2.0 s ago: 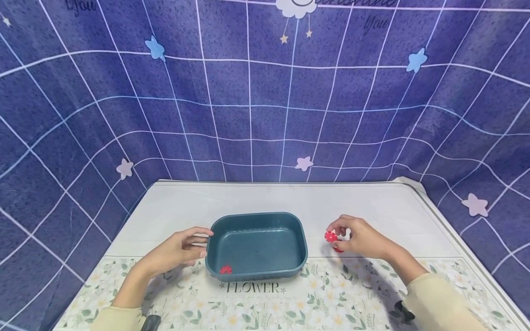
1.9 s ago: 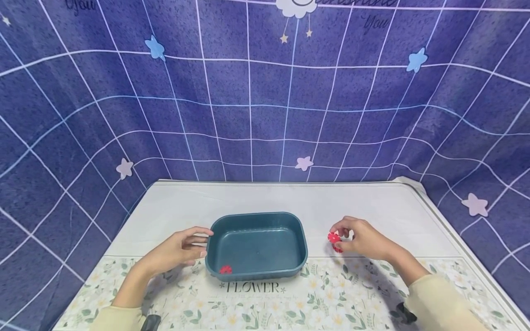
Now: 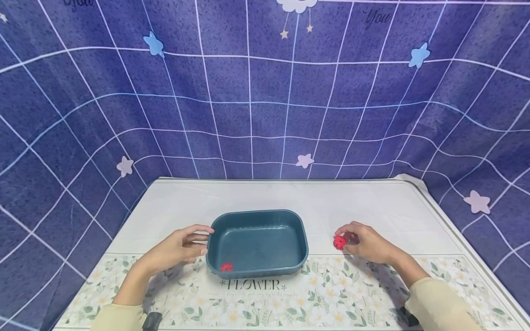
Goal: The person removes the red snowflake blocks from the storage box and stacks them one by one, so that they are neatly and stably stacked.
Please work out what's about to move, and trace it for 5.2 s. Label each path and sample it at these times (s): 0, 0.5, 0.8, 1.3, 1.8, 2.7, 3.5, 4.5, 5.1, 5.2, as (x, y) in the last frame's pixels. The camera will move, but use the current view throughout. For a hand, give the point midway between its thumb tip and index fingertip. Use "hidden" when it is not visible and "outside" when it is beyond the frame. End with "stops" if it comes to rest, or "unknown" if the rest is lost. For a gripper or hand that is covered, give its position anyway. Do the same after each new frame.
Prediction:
right hand: (334, 243) (327, 224) (304, 214) (271, 215) (257, 221) (228, 246) (224, 264) (221, 268) stops

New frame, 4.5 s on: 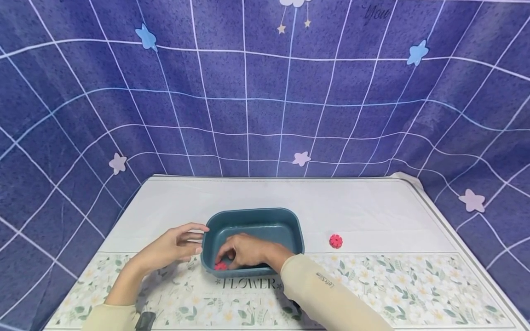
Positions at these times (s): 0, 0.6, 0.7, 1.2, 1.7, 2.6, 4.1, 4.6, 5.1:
red snowflake block: (220, 267) (220, 266) (221, 265) (221, 260) (233, 250) (257, 237) (318, 226) (331, 233) (337, 239)
right hand: (216, 267) (216, 267) (215, 267) (216, 260) (228, 251) (252, 239) (315, 230) (327, 236) (334, 240)

